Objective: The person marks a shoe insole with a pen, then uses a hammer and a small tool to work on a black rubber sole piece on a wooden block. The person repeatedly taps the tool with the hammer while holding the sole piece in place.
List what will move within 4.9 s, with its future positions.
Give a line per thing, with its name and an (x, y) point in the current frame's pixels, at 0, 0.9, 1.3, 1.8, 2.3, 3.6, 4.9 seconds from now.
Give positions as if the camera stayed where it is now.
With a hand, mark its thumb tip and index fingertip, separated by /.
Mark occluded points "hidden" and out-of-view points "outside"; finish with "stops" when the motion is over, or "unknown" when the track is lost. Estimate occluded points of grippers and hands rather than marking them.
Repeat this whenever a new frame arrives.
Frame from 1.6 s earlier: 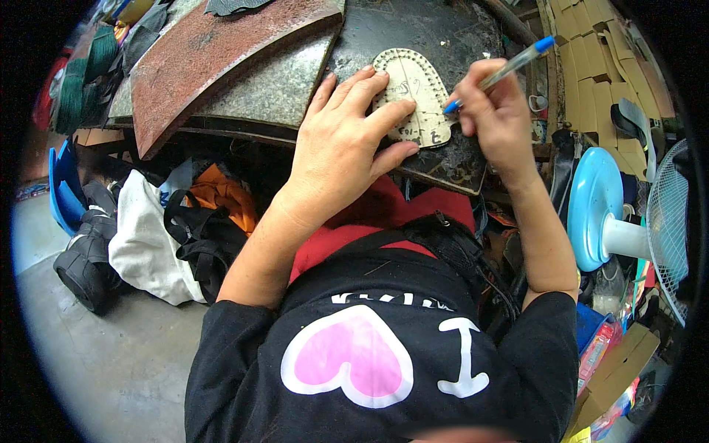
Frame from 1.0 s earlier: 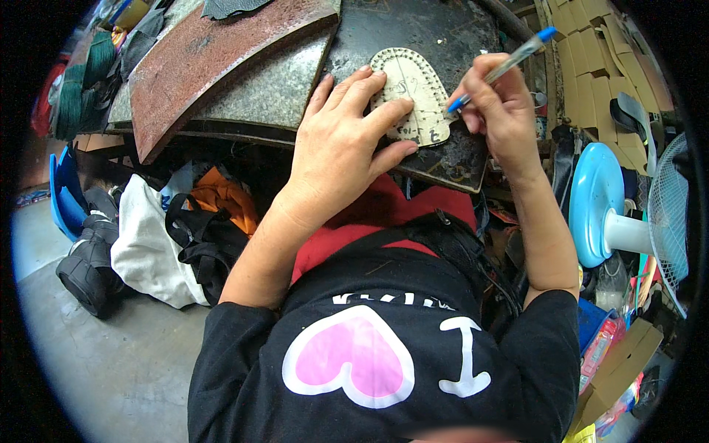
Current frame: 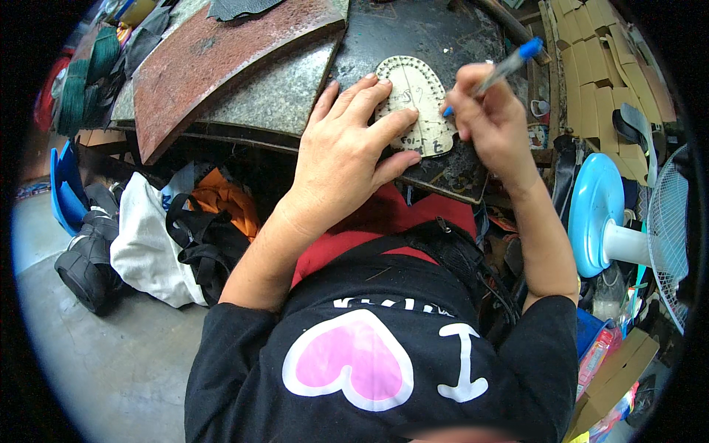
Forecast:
blue-capped ballpoint pen: (494, 76) (496, 55) (478, 60) (475, 39) (470, 28) (449, 16) (454, 11)
right hand: (454, 92)/(456, 82) (448, 73)/(455, 63) (441, 69)/(445, 57) (433, 56)/(439, 42) (435, 42)/(437, 31) (413, 31)/(417, 26) (417, 28)/(421, 22)

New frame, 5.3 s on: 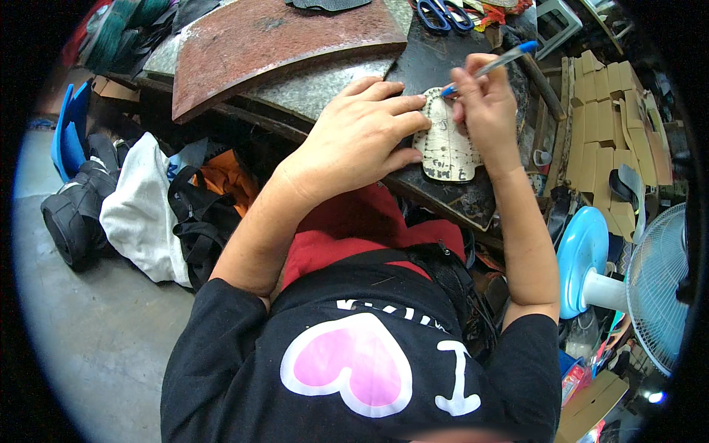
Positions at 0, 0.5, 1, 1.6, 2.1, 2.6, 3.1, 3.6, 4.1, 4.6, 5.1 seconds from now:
blue-capped ballpoint pen: (490, 68) (476, 71) (480, 74) (472, 75) (467, 78) (468, 90) (476, 91) (486, 93) (487, 97) (491, 97) (494, 105)
left hand: (413, 152)/(429, 121) (413, 154)/(428, 90) (413, 155)/(429, 80) unknown
right hand: (458, 70)/(467, 67) (445, 76)/(451, 68) (444, 80)/(453, 71) (436, 87)/(441, 78) (434, 92)/(438, 80) (434, 95)/(439, 82) (440, 95)/(445, 83) (439, 107)/(446, 92) (445, 107)/(452, 95) (452, 110)/(458, 98) (447, 121)/(449, 106)

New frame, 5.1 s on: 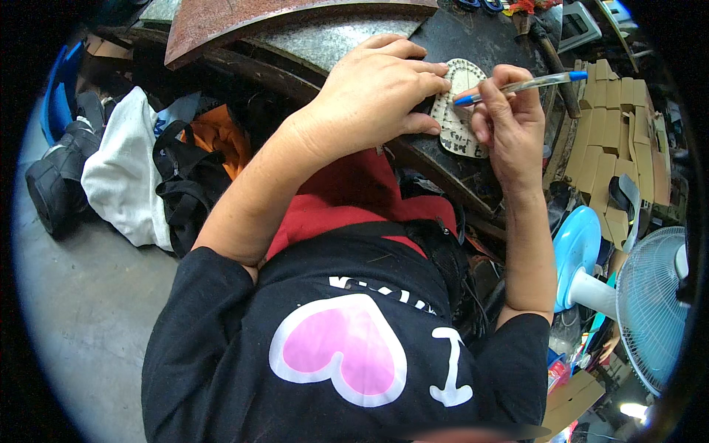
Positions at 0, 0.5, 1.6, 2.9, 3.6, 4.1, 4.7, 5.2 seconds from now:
blue-capped ballpoint pen: (521, 87) (515, 98) (517, 107) (486, 57) stops
cream perforated shoe pattern template: (463, 109) (463, 109) (463, 109) (463, 109) (468, 99) (419, 24) (476, 69) (441, 16)
black leather shoe piece: hidden hidden hidden hidden hidden (453, 37) (486, 105) (486, 105)
left hand: (427, 122)/(448, 80) (429, 122)/(446, 81) (430, 109)/(444, 79) (437, 136)/(457, 105) (453, 137)/(451, 123) (407, 30)/(407, 22) (457, 66)/(452, 57) (405, 9)/(413, 13)
right hand: (470, 93)/(474, 79) (464, 101)/(472, 88) (459, 109)/(468, 99) (497, 70)/(502, 50) (500, 75)/(498, 60) (504, 42)/(496, 36) (513, 89)/(512, 36) (492, 90)/(494, 45)

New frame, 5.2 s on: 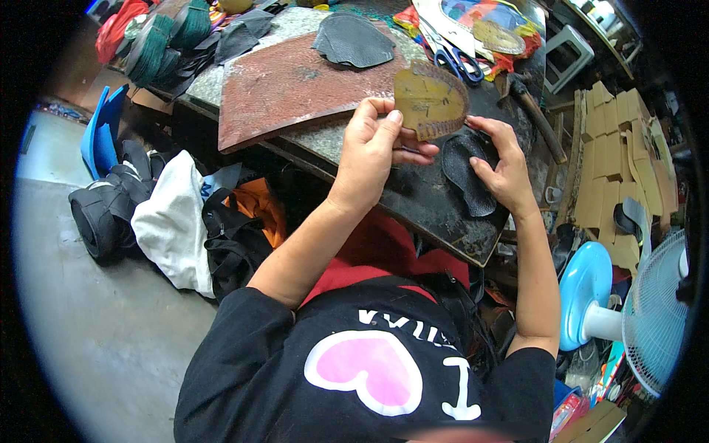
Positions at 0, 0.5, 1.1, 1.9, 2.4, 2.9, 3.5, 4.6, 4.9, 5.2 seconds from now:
cream perforated shoe pattern template: (430, 102) (448, 101) hidden hidden (465, 58) stops
left hand: (396, 109)/(404, 108) (401, 109)/(406, 107) (478, 103)/(471, 80) (434, 333)/(442, 335) (425, 303)/(420, 282) (411, 298)/(406, 289) (429, 307)/(423, 303) (409, 307)/(410, 291) (409, 304)/(411, 292) (444, 309)/(438, 299)
right hand: (478, 160)/(475, 119) (487, 147)/(491, 118) (528, 127)/(530, 106) (492, 342)/(486, 338) (457, 365)/(456, 356) (453, 368)/(462, 364) (461, 360)/(466, 355) (449, 371)/(444, 378) (480, 307)/(475, 303) (501, 307)/(500, 296)

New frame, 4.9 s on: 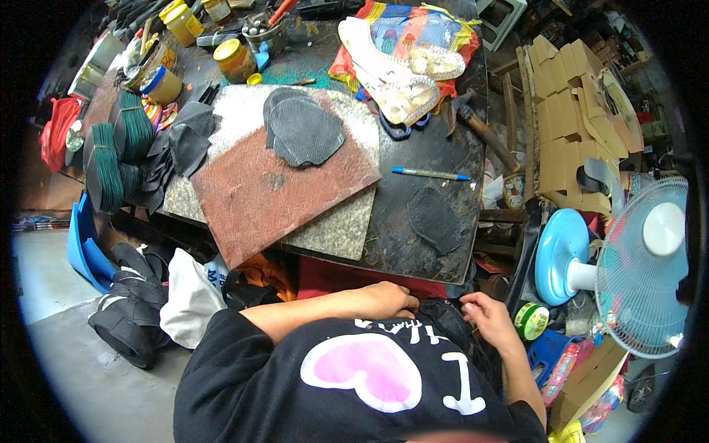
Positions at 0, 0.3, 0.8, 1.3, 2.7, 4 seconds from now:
black leather shoe piece: (435, 219) (435, 219) (435, 219) (435, 219) (435, 219) (330, 147)
left hand: (413, 321)/(412, 309) (439, 323)/(434, 313) (452, 279)/(442, 269) (426, 255)/(420, 247) (395, 245)/(390, 231) (295, 144)/(265, 130)
right hand: (468, 306)/(464, 302) (483, 307)/(481, 297) (475, 288)/(467, 274) (445, 226)/(442, 206) (433, 203)/(436, 183) (347, 119)/(338, 105)

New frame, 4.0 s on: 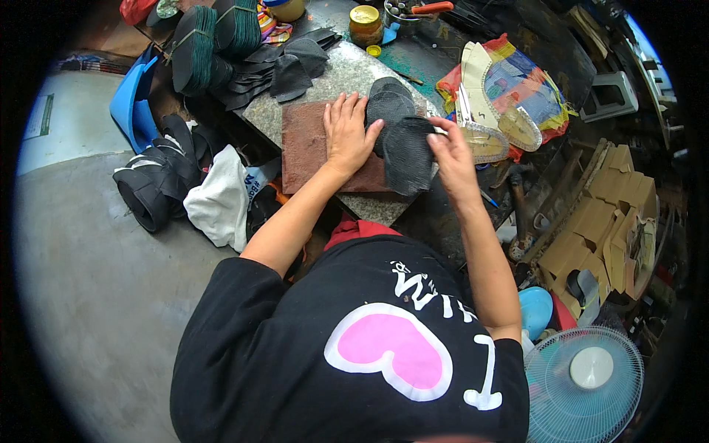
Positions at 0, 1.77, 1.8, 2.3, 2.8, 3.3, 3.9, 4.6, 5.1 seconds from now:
thin metal punch tool: (410, 78) hidden hidden (401, 51) (433, 53) (434, 62) (429, 59) (418, 61) (410, 63)
left hand: (380, 123)/(362, 98) (395, 140)/(370, 102) (395, 140)/(370, 102) (395, 139)/(371, 102) (382, 51)/(385, 44) (387, 46)/(388, 46) (382, 43)/(379, 43) (376, 55)/(373, 54) (379, 57)/(375, 53)
right hand: (430, 138)/(430, 121) (403, 38)/(400, 36) (402, 38)/(400, 36) (414, 47)/(409, 47) (450, 55)/(445, 53) (450, 64)/(446, 63) (443, 61)/(439, 58) (393, 55)/(392, 53) (423, 66)/(421, 62)

